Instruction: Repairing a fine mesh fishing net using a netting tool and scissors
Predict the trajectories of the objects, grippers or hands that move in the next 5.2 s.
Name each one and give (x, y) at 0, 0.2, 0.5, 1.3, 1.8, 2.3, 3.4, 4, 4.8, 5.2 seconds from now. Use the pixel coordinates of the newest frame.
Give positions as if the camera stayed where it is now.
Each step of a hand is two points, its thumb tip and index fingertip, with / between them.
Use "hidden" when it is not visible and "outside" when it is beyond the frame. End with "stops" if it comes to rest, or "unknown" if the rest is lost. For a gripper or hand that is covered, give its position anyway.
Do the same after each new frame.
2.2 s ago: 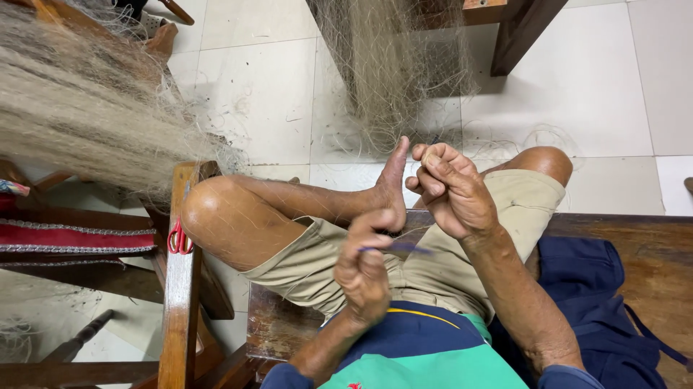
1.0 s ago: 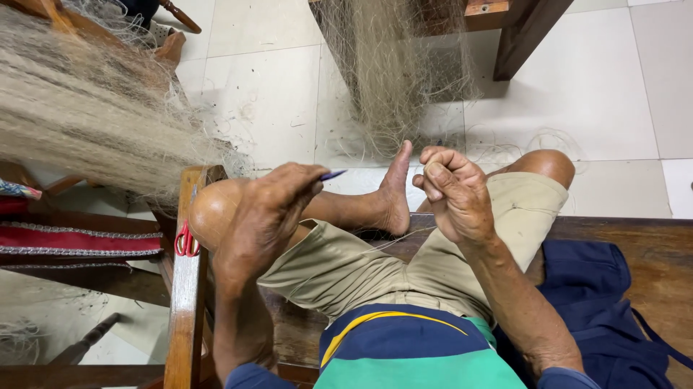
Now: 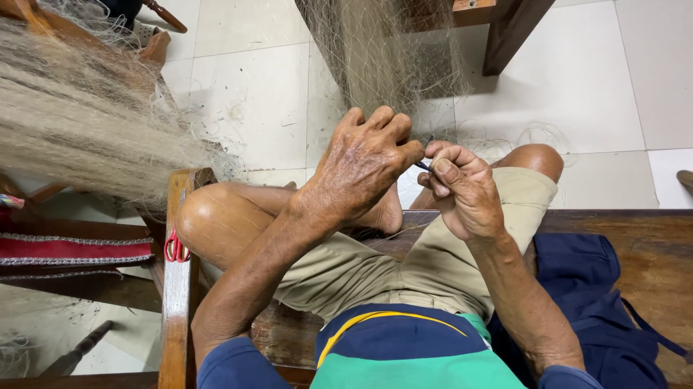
dark blue netting needle: (420, 165) (422, 168) (419, 162) (415, 170) (442, 186) (523, 255) (538, 318) (510, 279) (495, 275) (469, 232)
thin pale string: (398, 232) (400, 230) (400, 231) (398, 231) (398, 231) (388, 239) stops
left hand: (404, 151)/(403, 158) (405, 152)/(403, 161) (401, 150)/(398, 156) (400, 151)/(394, 159) (432, 210)/(441, 166) (529, 253)/(537, 265) (556, 343)/(559, 340) (566, 374)/(585, 374) (556, 364)/(576, 360) (539, 367)/(562, 361)
right hand: (440, 159)/(436, 166) (439, 160)/(436, 167) (439, 159)/(436, 164) (431, 161)/(429, 168) (426, 165)/(424, 170) (436, 172)/(431, 172) (436, 188)/(434, 187) (434, 203)/(432, 200) (426, 208)/(422, 206) (432, 199)/(426, 198)

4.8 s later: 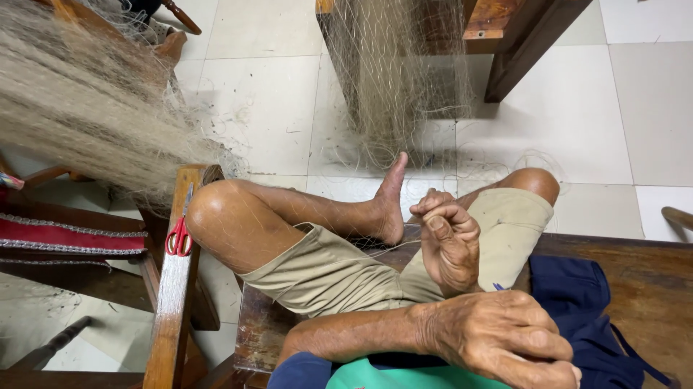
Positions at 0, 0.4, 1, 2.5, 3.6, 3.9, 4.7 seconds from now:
dark blue netting needle: (499, 289) (480, 243) (440, 151) (454, 87) (372, 166) (359, 182) (361, 199)
thin pale string: (390, 249) (390, 249) (422, 241) (407, 241) (406, 217) (404, 229) (396, 238)
left hand: (556, 378)/(575, 375) (539, 379)/(561, 376) (437, 168)/(436, 152) (448, 71)/(455, 66) (372, 168)/(373, 164) (358, 180)/(365, 177) (357, 204)/(357, 202)
right hand: (433, 221)/(429, 218) (438, 213)/(433, 211) (469, 199)/(449, 169) (441, 205)/(437, 202) (470, 203)/(468, 205) (471, 199)/(469, 201) (455, 200)/(453, 198)

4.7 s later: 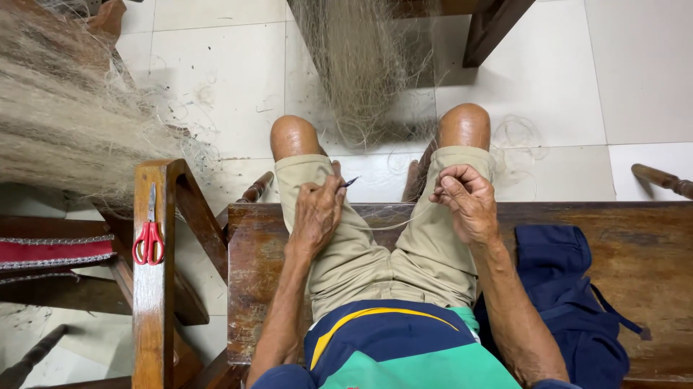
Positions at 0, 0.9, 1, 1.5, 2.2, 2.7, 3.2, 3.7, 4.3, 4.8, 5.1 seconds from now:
dark blue netting needle: (345, 184) (287, 180) (287, 178) (265, 177) (288, 185) (273, 175) (269, 192) (192, 226) (255, 233) (311, 188) (295, 163)
thin pale string: (388, 227) (350, 205) (354, 197) (376, 172) (391, 221) (387, 229) (390, 229) (390, 229) (390, 229) (377, 228) (389, 229)
left hand: (342, 189)/(341, 187) (288, 183)/(285, 185) (287, 184)/(285, 185) (267, 190)/(262, 181) (287, 191)/(288, 190) (273, 178)/(279, 179) (263, 184)/(266, 183) (175, 226)/(174, 223) (253, 238)/(255, 228) (305, 190)/(312, 183) (289, 168)/(297, 160)
right hand: (444, 178)/(442, 176) (422, 194)/(440, 156) (426, 186)/(439, 152) (488, 95)/(487, 94) (468, 227)/(471, 223) (483, 227)/(487, 197) (538, 188)/(536, 182) (547, 177)/(552, 166) (457, 215)/(456, 192) (382, 231)/(379, 233) (415, 211)/(412, 214)

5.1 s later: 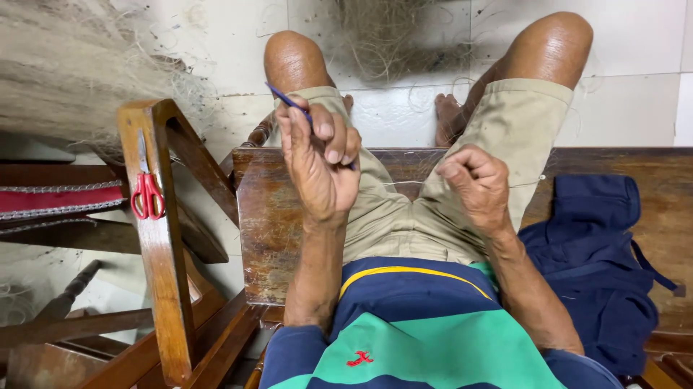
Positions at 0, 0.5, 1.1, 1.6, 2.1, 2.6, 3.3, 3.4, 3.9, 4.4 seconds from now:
dark blue netting needle: (297, 107) (287, 87) (306, 84) (319, 86) (339, 106) (354, 111) (369, 111) (365, 108) (365, 113) (369, 118)
left hand: (291, 114)/(299, 103) (275, 83)/(288, 72) (283, 77)/(290, 63) (298, 77)/(304, 71) (331, 98)/(336, 86) (349, 132)/(352, 99) (363, 130)/(359, 95) (360, 129)/(359, 97) (361, 134)/(360, 102) (365, 134)/(361, 104)
right hand: (443, 164)/(438, 166) (453, 172)/(478, 105) (434, 175)/(416, 176) (490, 156)/(491, 159) (570, 177)/(556, 186) (596, 152)/(591, 159) (646, 165)/(626, 177) (619, 164)/(611, 177) (499, 161)/(486, 107) (429, 159)/(424, 157)

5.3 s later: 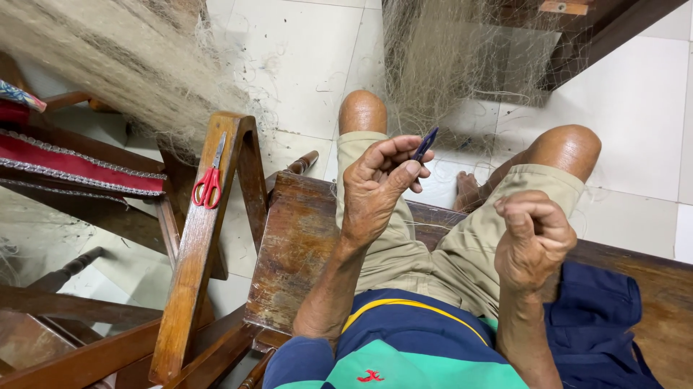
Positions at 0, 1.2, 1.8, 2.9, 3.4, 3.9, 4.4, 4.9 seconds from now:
dark blue netting needle: (422, 148) (451, 180) (445, 166) (452, 183) (456, 185) (462, 187) (464, 185) (464, 191)
left hand: (416, 166)/(416, 142) (438, 194)/(446, 181) (432, 184)/(438, 170) (439, 195)/(439, 188) (443, 193)/(447, 185) (448, 197)/(453, 193) (447, 195)/(456, 183) (448, 200)/(452, 191)
right hand: (516, 209)/(514, 210) (597, 230)/(580, 223) (511, 271)/(505, 269) (552, 347)/(521, 309) (454, 209)/(462, 172) (487, 179)/(490, 184) (502, 194)/(504, 205) (516, 187)/(525, 200)

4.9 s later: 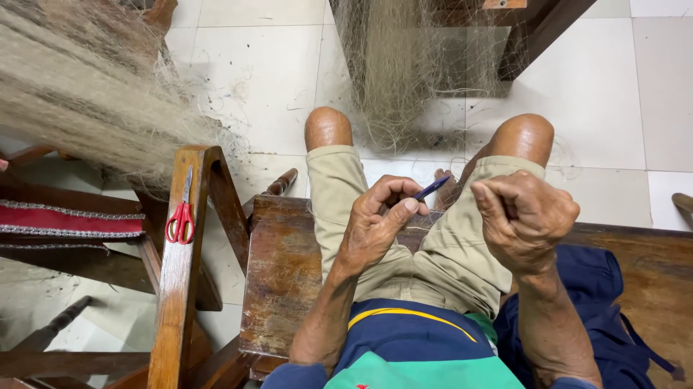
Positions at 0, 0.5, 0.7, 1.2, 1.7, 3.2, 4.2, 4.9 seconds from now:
dark blue netting needle: (429, 189) (424, 184) (421, 180) (426, 180) (425, 178) stops
left hand: (414, 200)/(417, 190) (417, 195)/(419, 181) (416, 191)/(418, 179) (419, 188)/(423, 183) (420, 188)/(420, 177) (422, 185)/(424, 177) stops
right hand: (475, 179)/(486, 191) (464, 182)/(469, 192) (459, 182)/(458, 189) (449, 171)/(450, 175) (450, 183)/(453, 184) (443, 164)/(446, 166) (459, 210)/(461, 211) (454, 246)/(488, 195)

